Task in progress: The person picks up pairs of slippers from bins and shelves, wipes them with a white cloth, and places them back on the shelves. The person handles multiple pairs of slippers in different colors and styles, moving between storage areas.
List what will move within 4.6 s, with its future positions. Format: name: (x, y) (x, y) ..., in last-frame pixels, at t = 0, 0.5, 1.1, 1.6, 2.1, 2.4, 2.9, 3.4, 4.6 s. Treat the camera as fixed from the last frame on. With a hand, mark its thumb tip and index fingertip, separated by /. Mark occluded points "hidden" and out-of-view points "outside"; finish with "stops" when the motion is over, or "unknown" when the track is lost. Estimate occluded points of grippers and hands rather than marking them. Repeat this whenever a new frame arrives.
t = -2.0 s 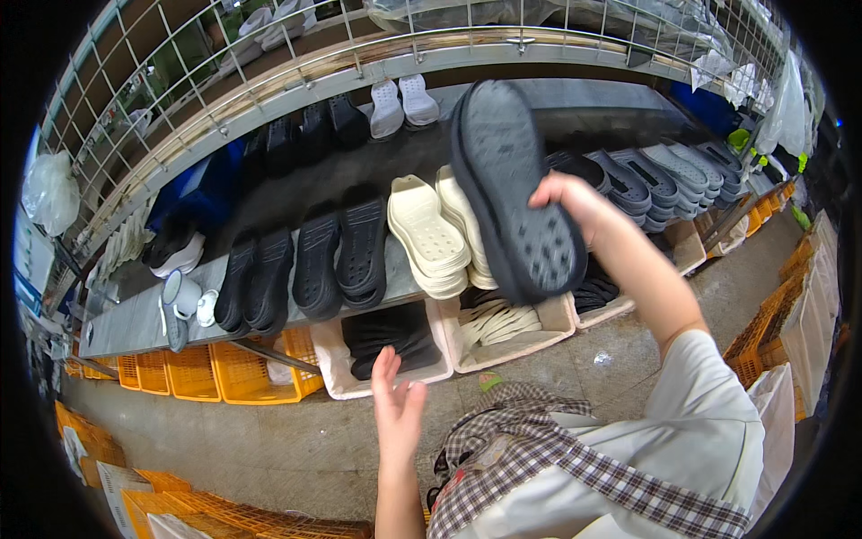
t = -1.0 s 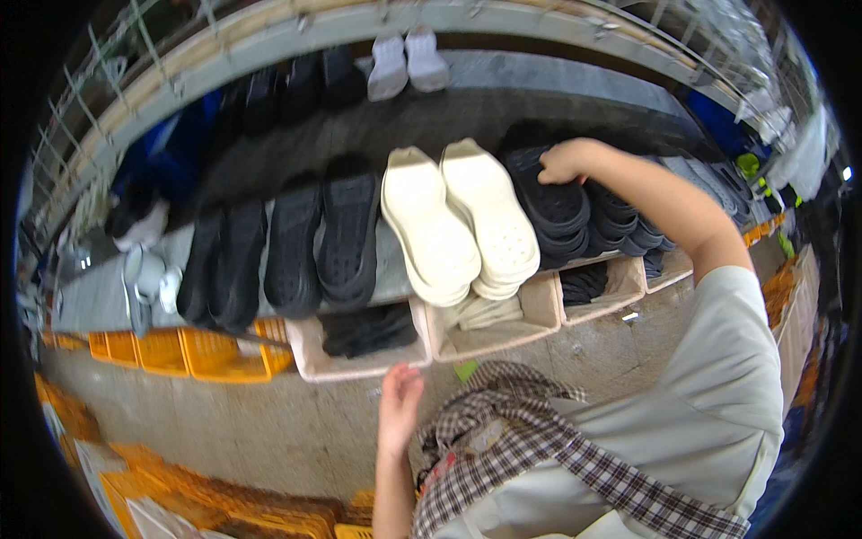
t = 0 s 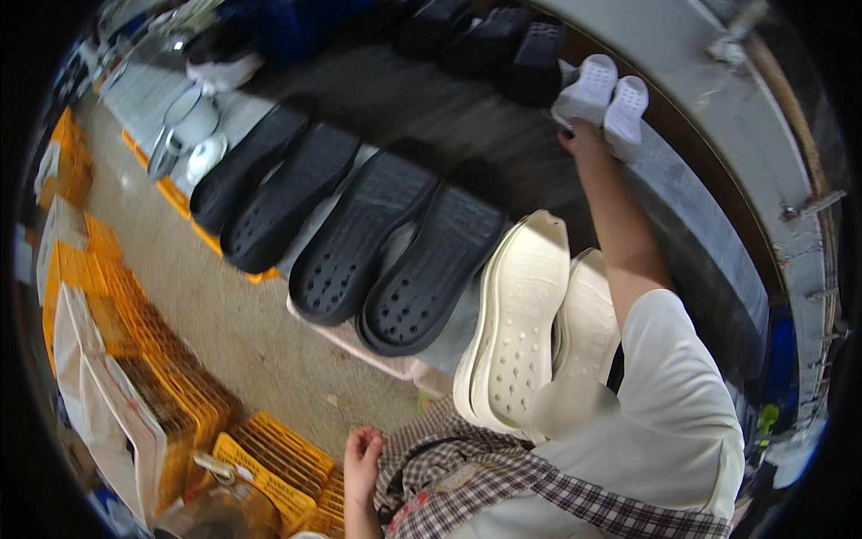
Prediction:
stack of white and grey soles: (585, 94) (615, 168) (228, 508) (228, 517) (242, 535) (254, 532) (224, 528) (192, 512) (107, 249)
small white brush: (160, 127) (160, 127) (160, 127) (160, 127) (160, 127) (160, 127) (160, 127) (160, 127) (182, 105)
left hand: (376, 438)/(373, 431) (349, 437)/(344, 423) (224, 479)/(234, 442) (225, 498)/(237, 475) (242, 494)/(256, 481) (258, 494)/(270, 484) (240, 503)/(240, 473) (195, 505)/(191, 464) (110, 237)/(120, 231)
right hand: (574, 114)/(581, 117) (670, 194)/(645, 185) outside/(311, 509) outside/(262, 526) outside/(248, 507) (263, 521)/(252, 492) outside/(253, 503) outside/(230, 490) (177, 126)/(184, 121)

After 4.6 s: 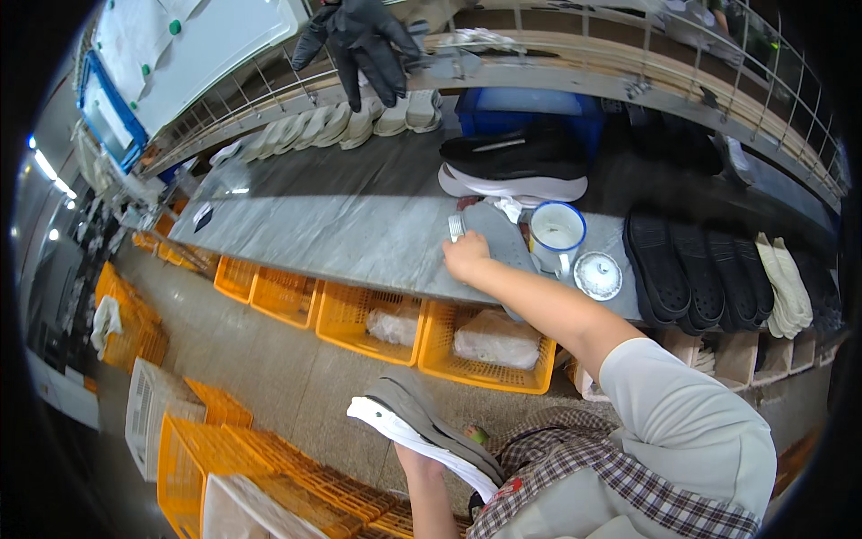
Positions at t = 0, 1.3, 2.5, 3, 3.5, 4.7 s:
stack of white and grey soles: (424, 431) (463, 350) (465, 367) (467, 369) (469, 368) (477, 364)
small white brush: (457, 232) (547, 221) (477, 317) (479, 316) (481, 312) (488, 289)
left hand: (401, 416)/(408, 403) (432, 319)/(449, 312) (434, 335)/(442, 323) (435, 336)/(443, 324) (438, 334)/(445, 323) (447, 327)/(459, 317)
right hand: (451, 258)/(452, 251) (568, 239)/(566, 233) (502, 335)/(499, 315) (510, 334)/(503, 313) (514, 331)/(505, 310) (522, 326)/(514, 306)

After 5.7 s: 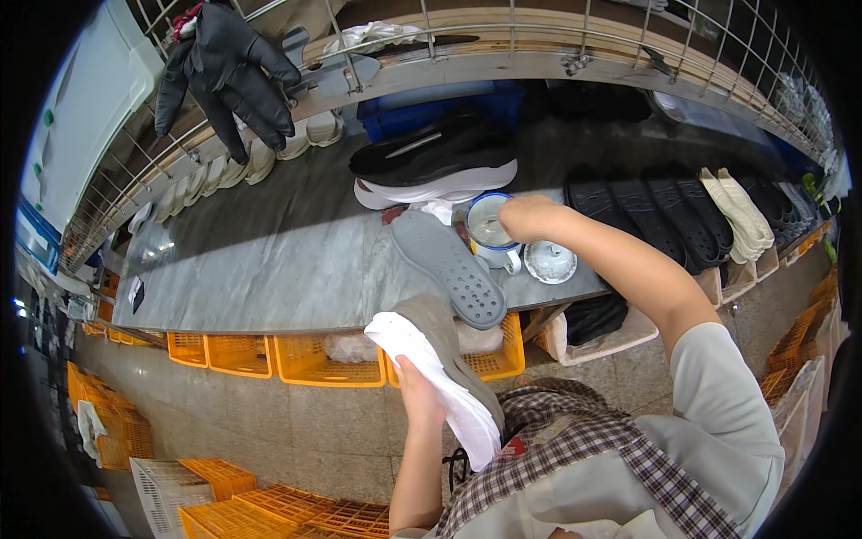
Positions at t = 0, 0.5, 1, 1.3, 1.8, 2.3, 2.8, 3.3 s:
stack of white and grey soles: (439, 377) (442, 380) (422, 402) stops
small white brush: (496, 224) (450, 295) (386, 359) (391, 370) (394, 390) (411, 387) (382, 373) (357, 295)
left hand: (397, 355)/(405, 344) (397, 351)/(406, 337) (375, 383)/(379, 366) (375, 391)/(374, 375) (364, 395)/(367, 376) (374, 391)/(374, 373) unknown
right hand: (517, 227)/(516, 225) (486, 302)/(474, 288) (413, 352)/(399, 336) (414, 374)/(403, 357) (427, 385)/(408, 371) (438, 389)/(420, 372) (421, 383)/(404, 367) (393, 307)/(380, 289)

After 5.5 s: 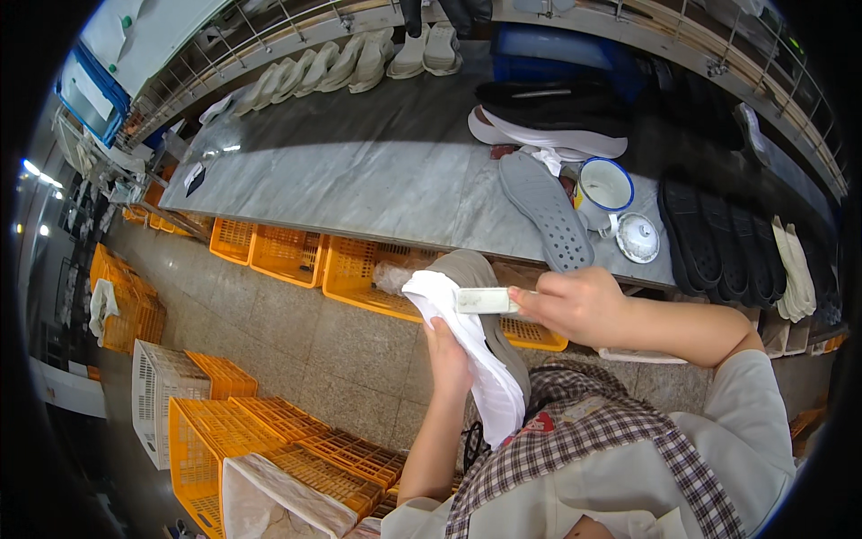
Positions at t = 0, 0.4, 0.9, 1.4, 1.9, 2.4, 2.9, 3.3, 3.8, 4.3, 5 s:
stack of white and grey soles: (473, 345) (474, 346) (470, 345) (413, 350) (446, 337) (672, 369) (757, 420) (776, 380) (793, 324) (795, 334) (785, 377)
small white brush: (490, 300) (486, 298) (447, 285) (495, 197) (499, 204) (499, 204) (499, 204) (499, 204) (499, 204) hidden hidden
left hand: (432, 315)/(431, 298) (435, 315)/(437, 302) (444, 313)/(447, 294) (409, 330)/(417, 309) (424, 293)/(468, 277) (680, 335)/(701, 317) (767, 407)/(779, 378) (781, 373)/(779, 369) (783, 329)/(790, 330) (790, 336)/(791, 341) (782, 380)/(788, 352)
right hand: (530, 311)/(514, 292) (528, 311)/(513, 291) (488, 288)/(473, 267) (499, 213)/(503, 198) (536, 338)/(531, 329) (686, 396)/(689, 388) (732, 447)/(767, 421) (772, 417)/(782, 405) (804, 400)/(801, 374) (801, 389)/(793, 366) (789, 396)/(777, 379)

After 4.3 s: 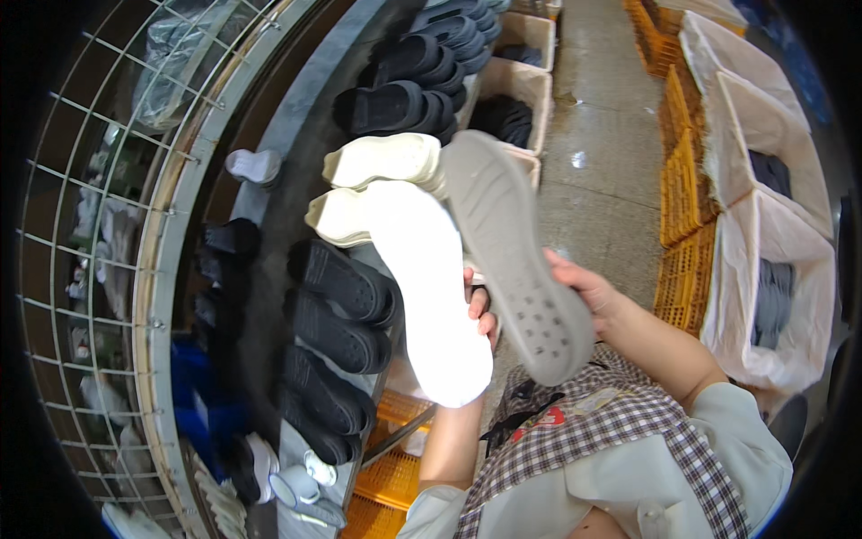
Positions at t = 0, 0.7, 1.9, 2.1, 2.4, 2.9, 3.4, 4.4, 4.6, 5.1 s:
stack of white and grey soles: (431, 290) (549, 208) (618, 186) (627, 171) (613, 157) (600, 171) (601, 192) (436, 187) (476, 220) (493, 233)
stack of cream soles: (347, 216) (347, 216) (587, 199) (602, 187) (633, 188) (618, 195) (619, 215) (455, 208) (488, 237) (505, 239)
left hand: (437, 295)/(457, 267) (545, 232)/(500, 213) (593, 219)/(560, 206) (609, 204)/(579, 188) (610, 206)/(551, 153) (595, 215)/(544, 160) (604, 229)/(549, 174) (456, 212)/(424, 203) (484, 242)/(456, 231) (494, 252)/(472, 242)
right hand: (553, 271)/(513, 243) (580, 220)/(551, 211) (610, 201)/(599, 182) (634, 202)/(613, 167) (619, 206)/(600, 177) (596, 214)/(586, 195) (604, 241)/(589, 228) (607, 324)/(606, 321) (590, 338)/(588, 336) (598, 328)/(596, 326)

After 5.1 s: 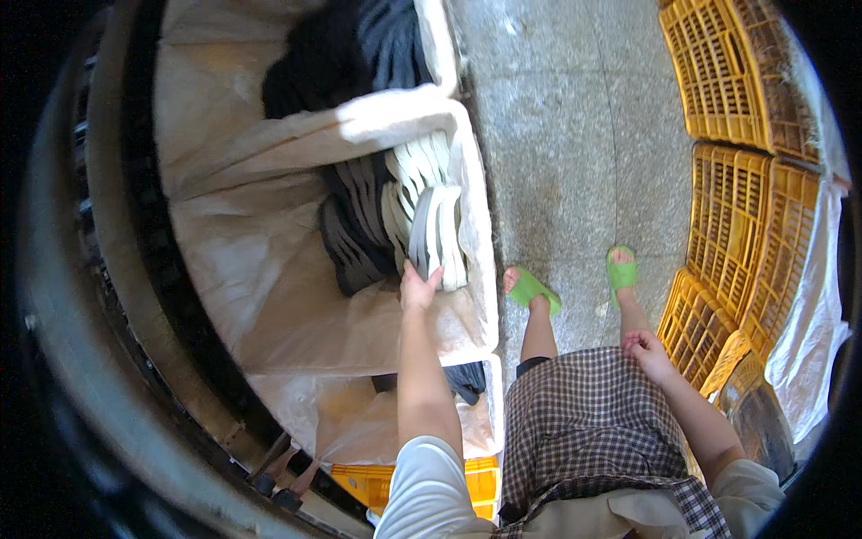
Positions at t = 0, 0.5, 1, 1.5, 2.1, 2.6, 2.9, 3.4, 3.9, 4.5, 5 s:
stack of white and grey soles: (428, 234) (425, 263) (425, 263) (425, 263) (425, 263) (425, 263) hidden hidden hidden hidden hidden
stack of white and grey soles: (117, 414) (117, 414) hidden hidden (171, 499) hidden hidden hidden hidden hidden hidden
stack of cream soles: (451, 237) (446, 270) (446, 270) (446, 270) (446, 270) (446, 270) hidden hidden hidden hidden hidden
left hand: (443, 268)/(404, 258) outside (166, 393)/(173, 392) (171, 399)/(173, 386) (218, 519)/(205, 508) outside unknown
right hand: (630, 345)/(626, 336) (661, 311)/(658, 308) (642, 303)/(641, 292) (612, 325)/(611, 306) (567, 403)/(556, 375) unknown

